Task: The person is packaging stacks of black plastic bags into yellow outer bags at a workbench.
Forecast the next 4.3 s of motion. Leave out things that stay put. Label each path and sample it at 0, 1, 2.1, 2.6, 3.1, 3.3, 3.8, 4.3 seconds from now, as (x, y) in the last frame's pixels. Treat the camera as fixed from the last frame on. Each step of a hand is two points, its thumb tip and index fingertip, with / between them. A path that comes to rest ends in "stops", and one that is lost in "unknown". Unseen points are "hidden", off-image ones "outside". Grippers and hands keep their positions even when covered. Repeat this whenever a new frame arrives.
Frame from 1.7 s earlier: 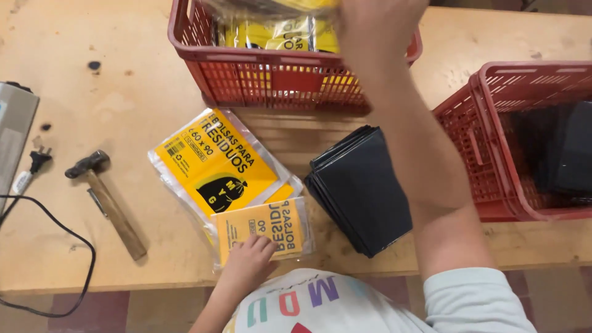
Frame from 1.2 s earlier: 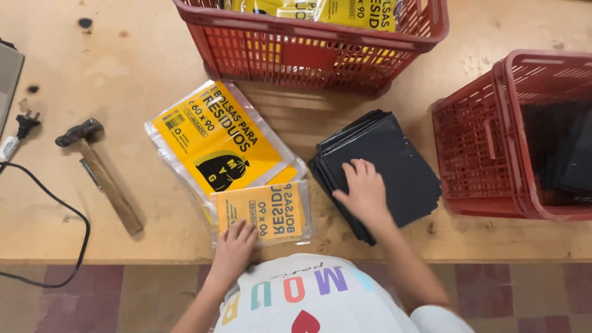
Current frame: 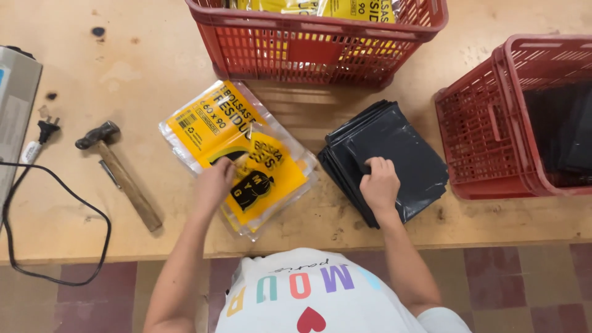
yellow printed outer bag: (264, 183) (202, 134) (190, 136) (191, 132) stops
folded black bag stack: (388, 162) (282, 197) (292, 185) (286, 178) (278, 168) (279, 167) (282, 184) (265, 194)
left hand: (235, 167)/(233, 169) (232, 166)/(221, 140) (229, 156)/(232, 161) (246, 164)/(229, 153) (238, 160)/(226, 153) (239, 159)/(227, 155) (235, 157)/(232, 160) (240, 152)/(238, 154)
right hand: (372, 177)/(367, 167) (295, 192)/(313, 172) (318, 182)/(321, 169) (311, 176)/(315, 162) (305, 165)/(309, 151) (305, 163)/(309, 151) (311, 181)/(312, 166) (282, 184)/(283, 168)

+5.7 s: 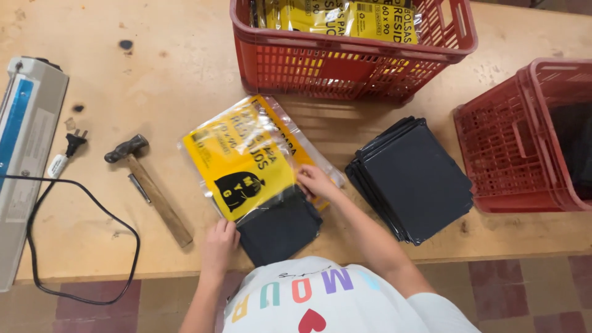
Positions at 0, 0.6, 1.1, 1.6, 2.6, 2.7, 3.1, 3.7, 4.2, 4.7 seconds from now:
yellow printed outer bag: (240, 165) (288, 201) (269, 207) (304, 143) (364, 32) stops
folded black bag stack: (278, 227) (287, 208) (302, 215) hidden hidden hidden hidden hidden hidden hidden
yellow printed outer bag: hidden (275, 162) (275, 162) (287, 190) (257, 161) (254, 159) (254, 159) (247, 153) stops
folded black bag stack: hidden hidden hidden hidden (403, 178) (347, 193) (313, 214) (342, 201) (310, 219) (334, 207)
left hand: (235, 230)/(233, 232) (273, 249)/(250, 218) (304, 241)/(297, 241) (301, 231)/(304, 208) (291, 185)/(293, 183) (288, 180)/(293, 184) (287, 196)/(295, 187) (273, 189)/(270, 187) (270, 178)/(271, 179) (271, 178)/(271, 181)
right hand: (298, 176)/(298, 177) (332, 202)/(333, 209) (305, 174)/(306, 180) unknown

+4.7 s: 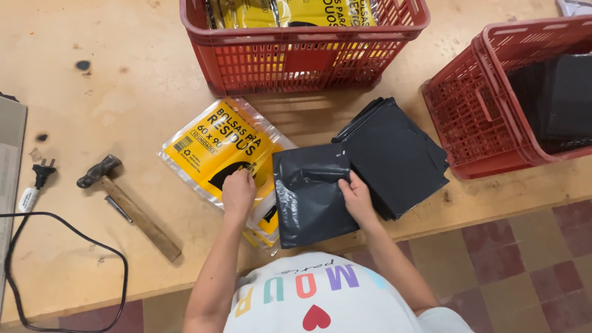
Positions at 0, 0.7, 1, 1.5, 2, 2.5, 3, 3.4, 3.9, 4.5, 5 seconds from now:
yellow printed outer bag: (222, 155) (223, 154) (224, 154) (225, 155) (223, 154) (227, 155) (217, 154) (215, 154) (216, 151) (256, 185) (246, 168)
folded black bag stack: (314, 194) (308, 204) (313, 205) (313, 203) (311, 203) (315, 200) (283, 207) (275, 213) (269, 210) (284, 228) (260, 181)
left hand: (249, 176)/(250, 179) (261, 171)/(257, 174) (261, 175)/(259, 177) (266, 171)/(261, 181) (268, 176)/(262, 181) (269, 170)/(263, 173) (253, 171)/(252, 171) (258, 175)/(258, 174) (217, 197)/(215, 189) (243, 234)/(242, 234) (241, 235)/(238, 232)
right hand: (341, 179)/(338, 165) (337, 190)/(331, 179) (339, 195)/(335, 186) (339, 193)/(338, 184) (339, 195)/(334, 189) (334, 189)/(332, 178) (294, 176)/(294, 163) (274, 175)/(274, 162) (277, 159)/(276, 161) (316, 198)/(320, 207) (307, 209)/(305, 192)

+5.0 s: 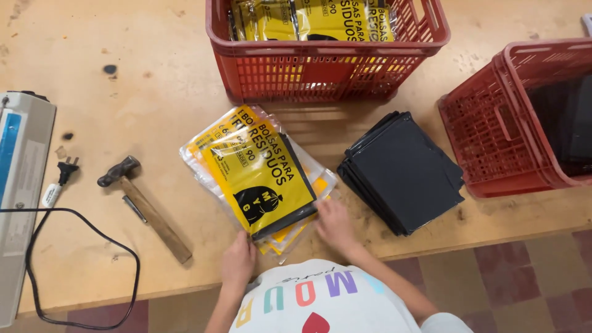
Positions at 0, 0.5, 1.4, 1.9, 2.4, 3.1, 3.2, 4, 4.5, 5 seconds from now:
yellow printed outer bag: (259, 176) (261, 167) (267, 84) (271, 28) stops
folded black bag stack: (273, 190) (266, 180) hidden hidden hidden hidden hidden hidden hidden hidden
yellow printed outer bag: hidden (270, 221) (257, 219) (263, 209) (246, 180) (241, 176) stops
folded black bag stack: hidden hidden (398, 178) (406, 170) (406, 168) (300, 213) (299, 203) (274, 212) (276, 208) (273, 213)
left hand: (251, 242)/(248, 240) (235, 195)/(231, 188) (273, 238)/(269, 234) (276, 231)/(265, 207) (260, 183)/(246, 165) (275, 198)/(279, 191) (273, 200)/(278, 192) (245, 215)/(229, 209) (235, 213)/(235, 212) (238, 198)/(222, 184)
right hand: (318, 220)/(316, 203) (289, 184)/(297, 180) unknown

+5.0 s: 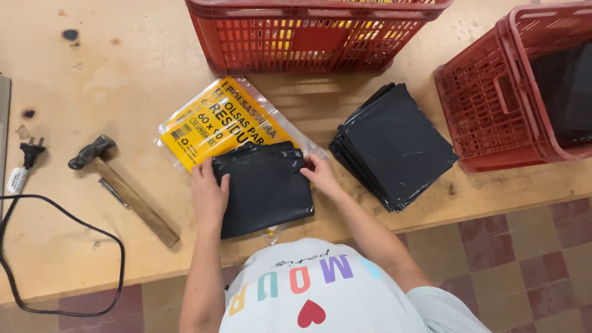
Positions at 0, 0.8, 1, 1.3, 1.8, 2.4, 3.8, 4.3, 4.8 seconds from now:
yellow printed outer bag: (217, 137) (217, 137) (217, 137) (226, 149) (233, 142) (236, 140) (244, 139) (244, 138) (248, 135)
folded black bag stack: (264, 190) (264, 181) (281, 166) (310, 185) (332, 177) (326, 188) (318, 184) (301, 190) (303, 200)
left hand: (225, 175)/(208, 160) (240, 166)/(233, 169) (310, 221)/(301, 220) (267, 210)/(264, 204) (260, 180)/(252, 170) (257, 161)/(256, 162) (266, 156)/(260, 163) (267, 160)/(260, 158) (261, 163)/(260, 163)
right hand: (300, 169)/(302, 160) (283, 193)/(280, 176) (319, 152)/(298, 157) (321, 174)/(325, 166) (350, 169)/(347, 156) (341, 179)/(336, 167) (331, 171)/(328, 165) (310, 176)/(310, 174) (285, 160)/(279, 142)

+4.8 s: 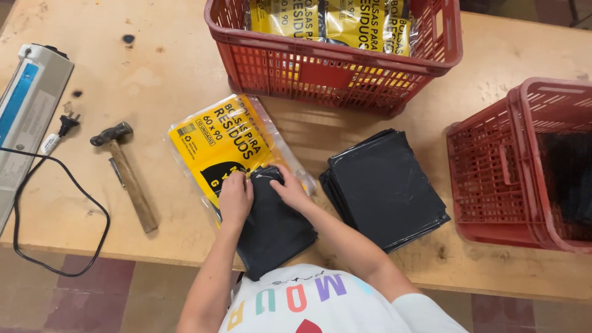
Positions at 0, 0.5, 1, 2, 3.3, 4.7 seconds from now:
yellow printed outer bag: (225, 150) (226, 150) (232, 156) (242, 199) hidden (381, 32)
folded black bag stack: (273, 224) (273, 222) (268, 230) (268, 204) hidden hidden
yellow printed outer bag: hidden hidden hidden (224, 156) (261, 208) (245, 160)
left hand: (247, 179)/(245, 179) (249, 182)/(248, 182) (214, 216)/(212, 218) (252, 209)/(250, 210) (232, 208)/(234, 204) (254, 214)/(255, 206)
right hand: (270, 182)/(269, 164) (269, 167)/(281, 154) (288, 182)/(290, 181) (263, 213)/(263, 178) unknown

